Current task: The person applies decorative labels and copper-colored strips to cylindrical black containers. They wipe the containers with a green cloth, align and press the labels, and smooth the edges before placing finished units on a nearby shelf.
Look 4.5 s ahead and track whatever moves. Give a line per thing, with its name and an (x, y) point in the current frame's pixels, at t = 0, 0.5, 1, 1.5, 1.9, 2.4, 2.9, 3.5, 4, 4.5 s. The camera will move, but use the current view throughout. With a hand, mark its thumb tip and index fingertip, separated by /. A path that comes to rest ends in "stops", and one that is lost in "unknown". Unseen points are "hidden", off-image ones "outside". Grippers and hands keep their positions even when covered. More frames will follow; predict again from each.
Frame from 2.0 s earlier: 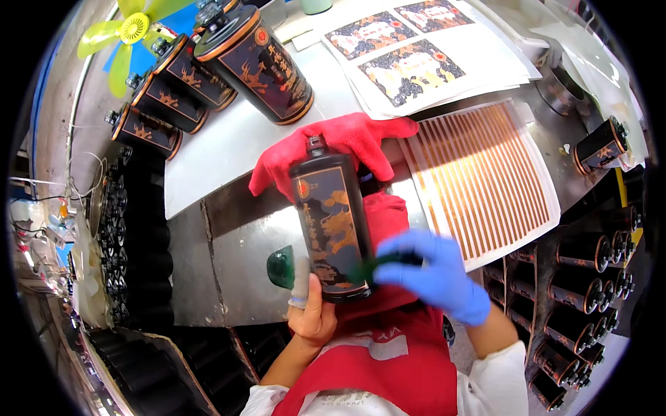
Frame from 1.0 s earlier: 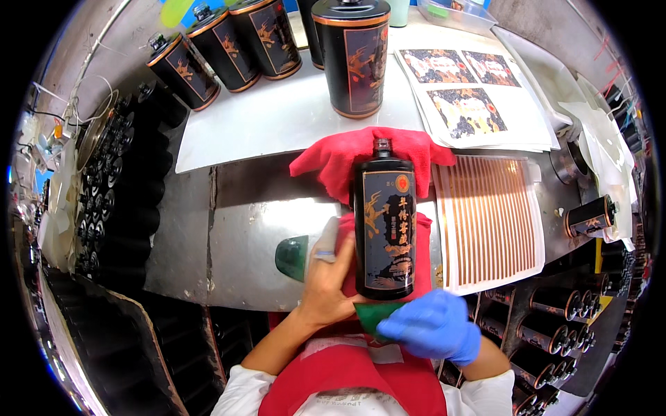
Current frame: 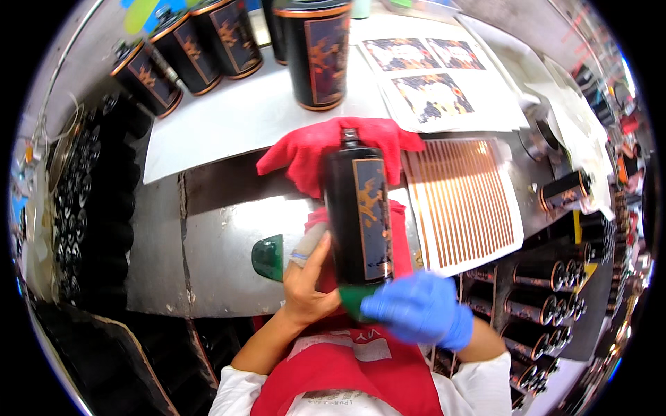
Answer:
green plastic scraper: (359, 302) (385, 303) (488, 295) (509, 301) (537, 309) (534, 235) (503, 209) (499, 208) (497, 210) (478, 205)
thin copper strip: hidden hidden hidden (514, 225) (481, 228) (441, 201) (413, 160) (409, 162) (409, 167) (391, 172)
left hand: (357, 276)/(331, 234) (351, 282)/(307, 224) (366, 286)/(327, 213) (371, 288)/(334, 213) (381, 303)/(361, 228) (362, 229)/(361, 228) (334, 165)/(332, 161) (333, 160)/(322, 155) (337, 161)/(320, 159) (402, 284)/(386, 224)
right hand: (385, 302)/(368, 296) (391, 319)/(395, 309) (513, 255)/(505, 266) (526, 251)/(522, 256) (495, 252)/(499, 250) (517, 182)/(519, 184) (487, 157)/(489, 164) (484, 158)/(486, 165) (483, 161)/(485, 168) (457, 156)/(458, 165)

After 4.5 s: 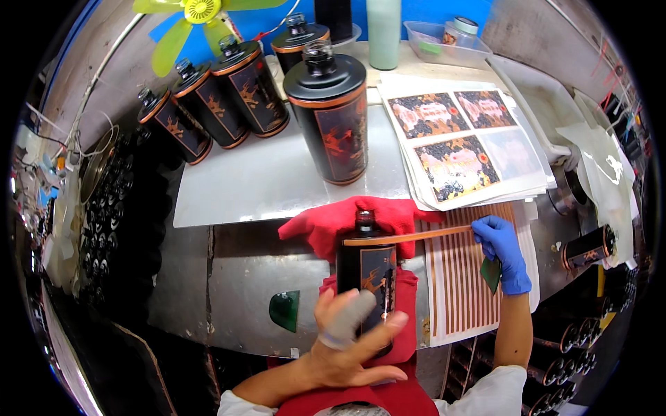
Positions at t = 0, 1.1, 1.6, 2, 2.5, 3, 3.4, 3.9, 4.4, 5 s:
green plastic scraper: (490, 274) (446, 290) (449, 289) (443, 300) (427, 295) (428, 296) (429, 297) (423, 302) (406, 300) (404, 300)
thin copper strip: (408, 237) (374, 247) (381, 245) (378, 253) (366, 252) stops
left hand: (396, 357)/(385, 309) (372, 372)/(346, 317) (373, 352)/(385, 324) (370, 352)/(383, 326) (371, 368)/(356, 316) (384, 359)/(384, 323) (367, 375)/(358, 314) (361, 287)/(327, 231) (372, 290)/(346, 240) unknown
right hand: (475, 224)/(475, 232) (414, 242)/(416, 245) (425, 238)/(427, 242) (416, 254)/(421, 251) (394, 244)/(398, 246) (389, 246)/(394, 247) (428, 233)/(425, 245) (401, 245)/(402, 233) (375, 258)/(385, 236) (383, 243)/(387, 243)

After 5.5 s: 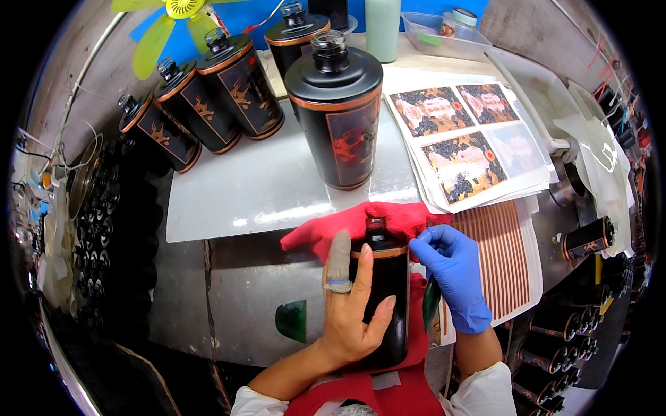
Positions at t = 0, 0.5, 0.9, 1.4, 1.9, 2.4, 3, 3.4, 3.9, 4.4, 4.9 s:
green plastic scraper: (431, 300) (437, 289) (428, 255) (437, 263) (429, 263) (427, 258) (427, 260) (426, 270) (455, 367) (442, 374) (478, 397)
thin copper strip: (385, 253) (377, 254) (371, 249) (378, 249) (375, 246) (375, 248) (374, 248) (376, 246) (370, 237) (375, 236) (377, 239)
thin copper strip: hidden hidden hidden hidden hidden hidden hidden hidden hidden (444, 293) (458, 331)
left hand: (386, 298)/(366, 248) (387, 292)/(405, 248) (412, 355)/(407, 313) (378, 369)/(340, 310) (374, 363)/(339, 305) (378, 356)/(368, 325) (375, 364)/(349, 318) (380, 361)/(347, 313) (370, 345)/(335, 304) (372, 344)/(343, 305) (377, 353)/(346, 311)
right hand: (411, 245)/(415, 242) (448, 264)/(424, 275) (426, 252)/(436, 221) (428, 252)/(442, 228) (425, 253)/(436, 232) (424, 248)/(436, 224) (424, 246)/(434, 225) (429, 260)/(436, 239) (466, 333)/(461, 342) (447, 344)/(452, 335) (501, 352)/(471, 353)

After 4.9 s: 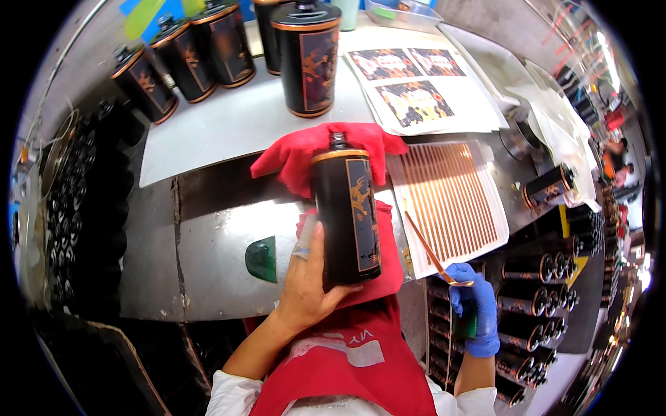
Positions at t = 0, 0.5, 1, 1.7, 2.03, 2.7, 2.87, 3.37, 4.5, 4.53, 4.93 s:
green plastic scraper: (468, 322) (493, 339) (492, 322) (478, 285) (478, 278) (475, 278) (472, 276) (463, 274) (435, 293) (430, 294) (430, 299)
thin copper strip: (431, 253) (421, 307) (442, 307) (395, 273) (399, 269) (402, 269) (399, 269) (386, 272) (369, 282) (364, 284) (369, 281)
left hand: (353, 281)/(316, 225) (431, 284)/(431, 284) (436, 300)/(437, 299) (333, 291)/(328, 288) (341, 285)/(335, 283) (351, 283)/(326, 269) (348, 284)/(323, 270) (371, 298)/(347, 250) (361, 278)/(328, 225) (357, 278)/(316, 227) (368, 287)/(352, 228)
right hand: (480, 269)/(449, 275) (453, 311)/(456, 301) (450, 308)/(451, 301) (458, 253)/(459, 256) (459, 246)/(460, 250) (456, 245)/(456, 249) (451, 245)/(452, 248) (441, 245)/(442, 246) (402, 267)/(401, 266) (396, 270)/(394, 269) (396, 272)/(393, 271)

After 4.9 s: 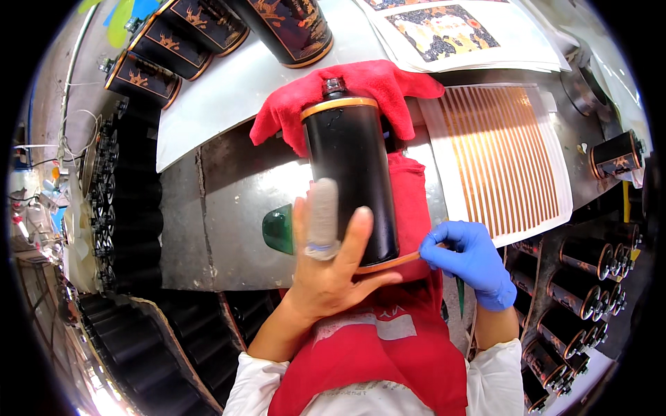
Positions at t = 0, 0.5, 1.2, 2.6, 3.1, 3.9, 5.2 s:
green plastic scraper: (460, 294) (430, 306) (435, 302) (467, 237) (466, 230) (451, 243) (419, 272)
thin copper strip: (385, 265) (360, 268) (368, 270) (364, 268) (366, 267) (368, 265) (357, 261)
left hand: (386, 271)/(354, 203) (370, 279)/(308, 201) (389, 268)/(346, 192) (383, 261)/(315, 171) (377, 259)/(315, 173) (383, 257)/(315, 169) (347, 250)/(310, 195)
right hand: (422, 254)/(421, 252) (394, 261)/(394, 261) (395, 261)/(399, 261) (488, 176)/(456, 189) (471, 221)/(467, 191) (450, 235)/(452, 206) (421, 258)/(431, 234)

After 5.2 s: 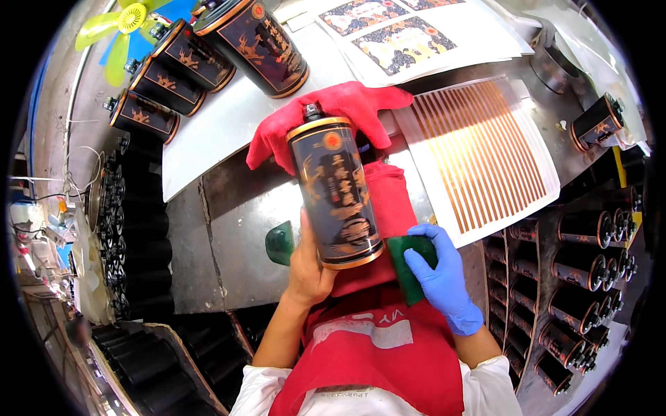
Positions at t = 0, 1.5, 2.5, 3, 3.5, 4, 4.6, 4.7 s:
green plastic scraper: (412, 265) (392, 264) (378, 261) (395, 268) (413, 259) (401, 254) (386, 158) (357, 146)
thin copper strip: (318, 123) (313, 128) (325, 128) (319, 124) (325, 124) (322, 128) (303, 129) (305, 132)
left hand: (343, 253)/(303, 207) (348, 255)/(315, 204) (350, 254)/(304, 209) (365, 257)/(309, 199) (361, 256)/(309, 204) (354, 278)/(338, 268) (353, 289)/(358, 279) (314, 287)/(314, 276)
right hand: (411, 252)/(418, 229) (388, 260)/(395, 233) (372, 265)/(377, 236) (390, 261)/(396, 236) (409, 247)/(415, 226) (394, 248)/(395, 229) (343, 111)/(346, 114) (311, 108)/(308, 96)

